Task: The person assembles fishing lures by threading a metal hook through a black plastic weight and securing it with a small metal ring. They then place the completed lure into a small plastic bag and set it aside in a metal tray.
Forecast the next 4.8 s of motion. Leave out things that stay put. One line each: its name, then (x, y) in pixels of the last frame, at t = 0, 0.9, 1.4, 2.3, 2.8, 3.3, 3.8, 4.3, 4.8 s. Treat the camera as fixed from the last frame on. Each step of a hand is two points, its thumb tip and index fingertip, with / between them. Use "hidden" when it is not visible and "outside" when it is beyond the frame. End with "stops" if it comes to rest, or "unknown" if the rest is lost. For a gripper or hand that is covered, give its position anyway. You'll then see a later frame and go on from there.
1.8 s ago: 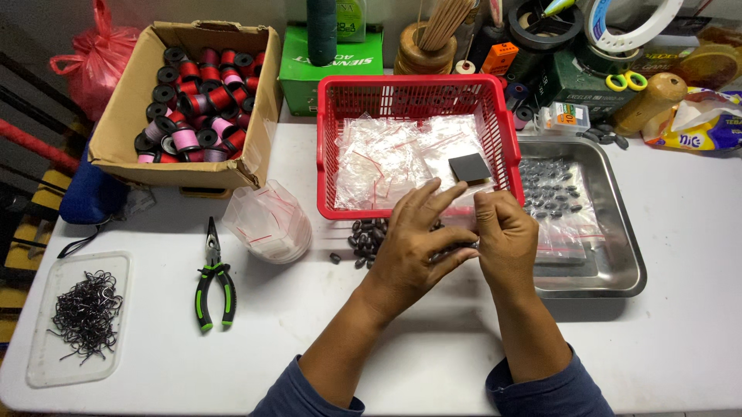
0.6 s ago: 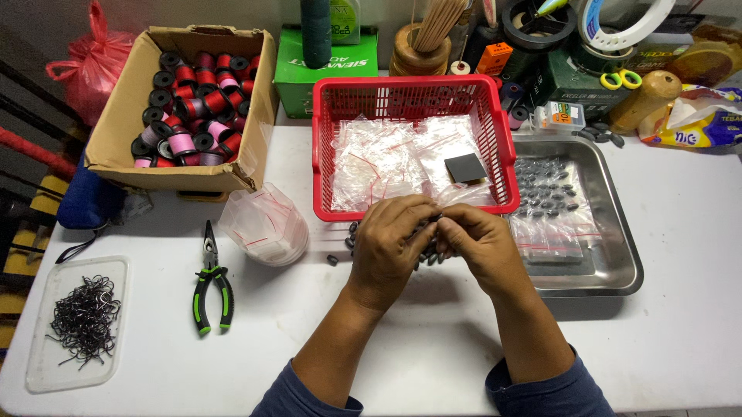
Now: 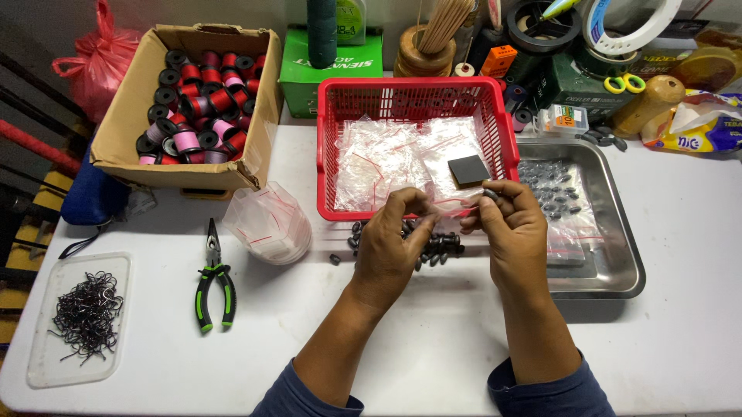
small clear zip bag with red seal: (454, 206) (454, 215) (451, 229) (449, 228) (448, 228) (454, 225) (456, 197) (451, 201) (451, 211)
dark oval fishing weight: (490, 195) (462, 207) (454, 214) hidden hidden hidden hidden hidden hidden
left hand: (435, 216)/(428, 198) (439, 219)/(450, 207) (442, 220)/(451, 209) (461, 254)/(460, 230) (457, 250)/(458, 234) (466, 249)/(460, 225) (441, 214)/(443, 207) stops
right hand: (484, 201)/(487, 185) (469, 209)/(470, 201) (464, 212)/(452, 201) (471, 213)/(469, 207) (466, 217)/(463, 210) (474, 214)/(471, 205) (454, 217)/(449, 211) (455, 216)/(459, 206) (469, 209)/(466, 205)

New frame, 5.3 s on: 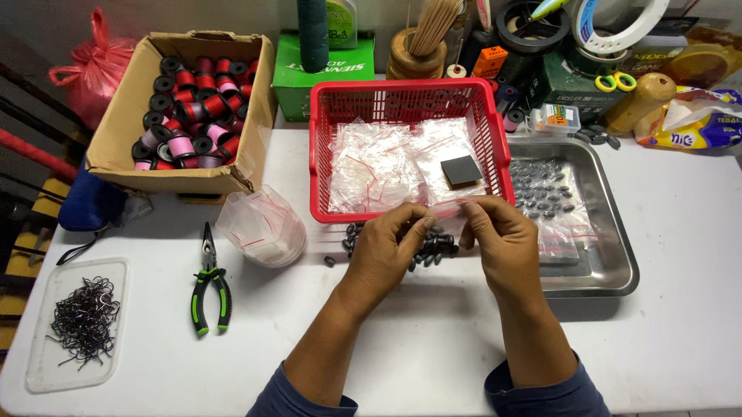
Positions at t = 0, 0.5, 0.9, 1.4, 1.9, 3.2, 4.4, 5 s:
small clear zip bag with red seal: (448, 213) (443, 199) (441, 214) (440, 208) (441, 203) (439, 225) stops
left hand: (430, 218)/(436, 221) (424, 212)/(430, 211) (424, 213)/(428, 207) (423, 213)/(428, 209) (430, 221)/(429, 209) (425, 212)/(429, 213) (438, 216)/(436, 215) (437, 219)/(436, 219)
right hand: (468, 206)/(460, 203) (452, 216)/(449, 209) (454, 211)/(450, 207) (451, 213)/(447, 207) (451, 211)/(447, 205) (444, 215)/(442, 214) (433, 221)/(433, 215) (432, 220)/(431, 214)

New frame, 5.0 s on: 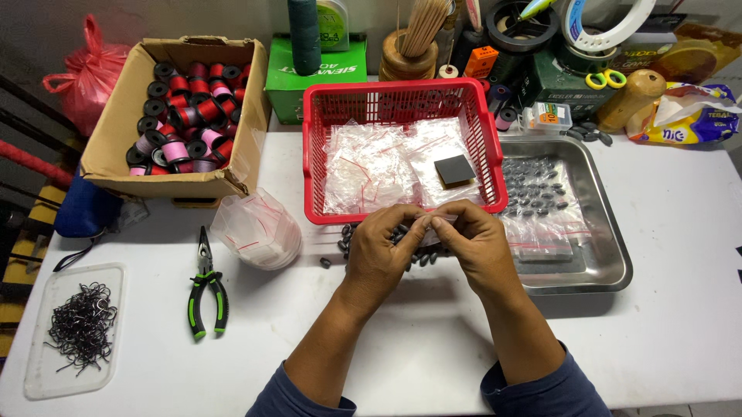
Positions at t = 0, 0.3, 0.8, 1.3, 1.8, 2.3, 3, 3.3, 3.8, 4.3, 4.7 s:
small clear zip bag with red seal: (430, 226) (430, 224) (432, 225) (431, 226) (429, 222) (430, 226) (428, 221) (429, 219) (429, 219) (436, 234) (445, 223)
left hand: (429, 218)/(428, 218) (430, 217)/(428, 218) (429, 219)/(431, 216) (427, 216)/(428, 216) (421, 212)/(422, 210) (430, 220)/(428, 215) (422, 213)/(416, 213) (417, 212)/(416, 211) (419, 212)/(415, 212) (430, 224)/(431, 220) (437, 239)/(435, 211)
right hand: (425, 220)/(424, 213) (428, 221)/(428, 215) (430, 220)/(428, 215) (431, 220)/(429, 215) (440, 211)/(434, 205) (428, 218)/(422, 213) (435, 213)/(431, 205) (438, 211)/(434, 204) (446, 212)/(440, 208) (423, 246)/(417, 240) (433, 234)/(430, 231)

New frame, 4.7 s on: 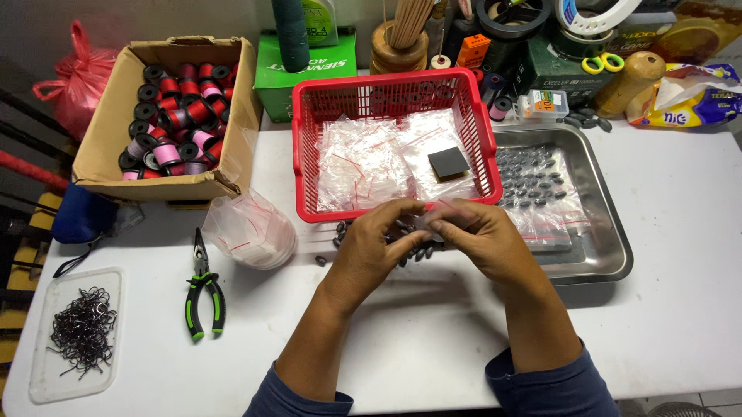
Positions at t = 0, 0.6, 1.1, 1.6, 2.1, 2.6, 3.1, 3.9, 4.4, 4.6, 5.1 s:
small clear zip bag with red seal: (438, 217) (446, 233) (450, 244) (493, 240) (575, 208) (569, 203) (562, 210) (561, 211) (557, 211) (555, 211) hidden
dark oval fishing weight: hidden hidden hidden (481, 247) (565, 204) (560, 197) hidden hidden hidden hidden hidden
left hand: (429, 234)/(427, 205) (427, 249)/(430, 237) (431, 253)/(436, 239) (444, 262)/(438, 249) (511, 342)/(502, 338) (520, 360)/(511, 360) stops
right hand: (427, 229)/(423, 225) (430, 244)/(426, 233) (447, 251)/(439, 251) (496, 251)/(478, 247) (579, 199)/(572, 204) (578, 201)/(565, 192) (557, 215)/(552, 206) (558, 228)/(560, 231) (550, 224)/(558, 227) (549, 220)/(559, 222) (549, 217)/(560, 223)

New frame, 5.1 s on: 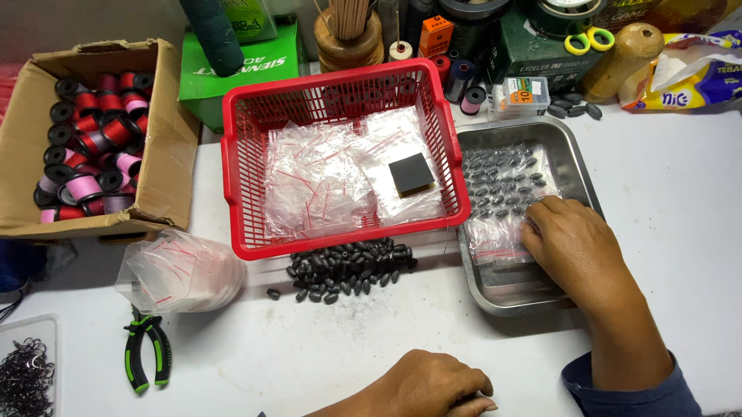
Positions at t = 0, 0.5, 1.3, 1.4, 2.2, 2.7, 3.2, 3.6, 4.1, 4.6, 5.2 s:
left hand: (489, 402)/(481, 397) (485, 390)/(479, 384) (471, 362)/(464, 358) (470, 361)/(461, 357) (458, 341)/(450, 336) (450, 340)/(440, 340) (443, 339)/(433, 336) (439, 335)/(427, 333) (431, 333)/(423, 329) (437, 346)/(416, 343) (432, 350)/(415, 345)
right hand: (529, 226)/(541, 232) (530, 226)/(541, 230) (531, 223)/(541, 228) (532, 223)/(542, 229) (468, 254)/(474, 235) (428, 282)/(427, 277) (412, 295)/(413, 284) (401, 293)/(398, 284) (402, 281)/(399, 269) (398, 286)/(405, 276) (398, 281)/(407, 277)

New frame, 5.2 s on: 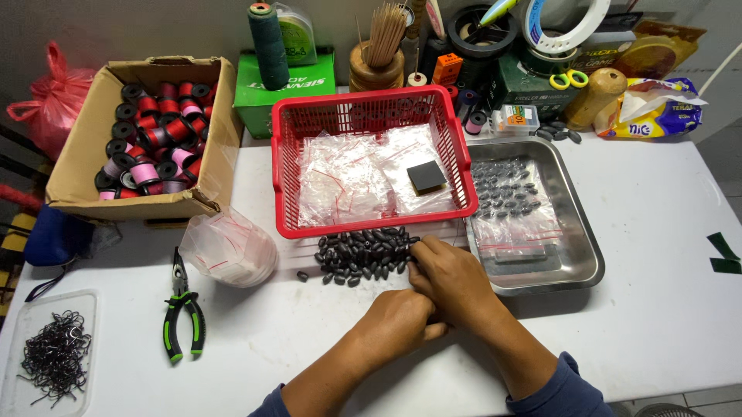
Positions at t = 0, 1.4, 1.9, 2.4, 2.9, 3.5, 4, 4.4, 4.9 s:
dark oval fishing weight: hidden (404, 236) (399, 226) stops
thin wire-like rod: hidden hidden hidden (453, 206) (467, 174) (414, 210) (414, 210) (410, 212) (394, 214)
left hand: (443, 329)/(426, 326) (405, 238)/(410, 237) (395, 226)/(401, 222) (394, 226)/(400, 222) (392, 222)/(400, 221) (390, 220)/(402, 219) (390, 221)/(402, 220) (391, 221)/(402, 220) (397, 225)/(401, 219)
right hand: (414, 266)/(421, 262) (408, 269)/(418, 265) (427, 248)/(433, 244) (453, 216)/(454, 206) (480, 172)/(468, 170) (438, 196)/(425, 199) (436, 197)/(424, 198) (430, 199)/(417, 201) (405, 211)/(394, 205)

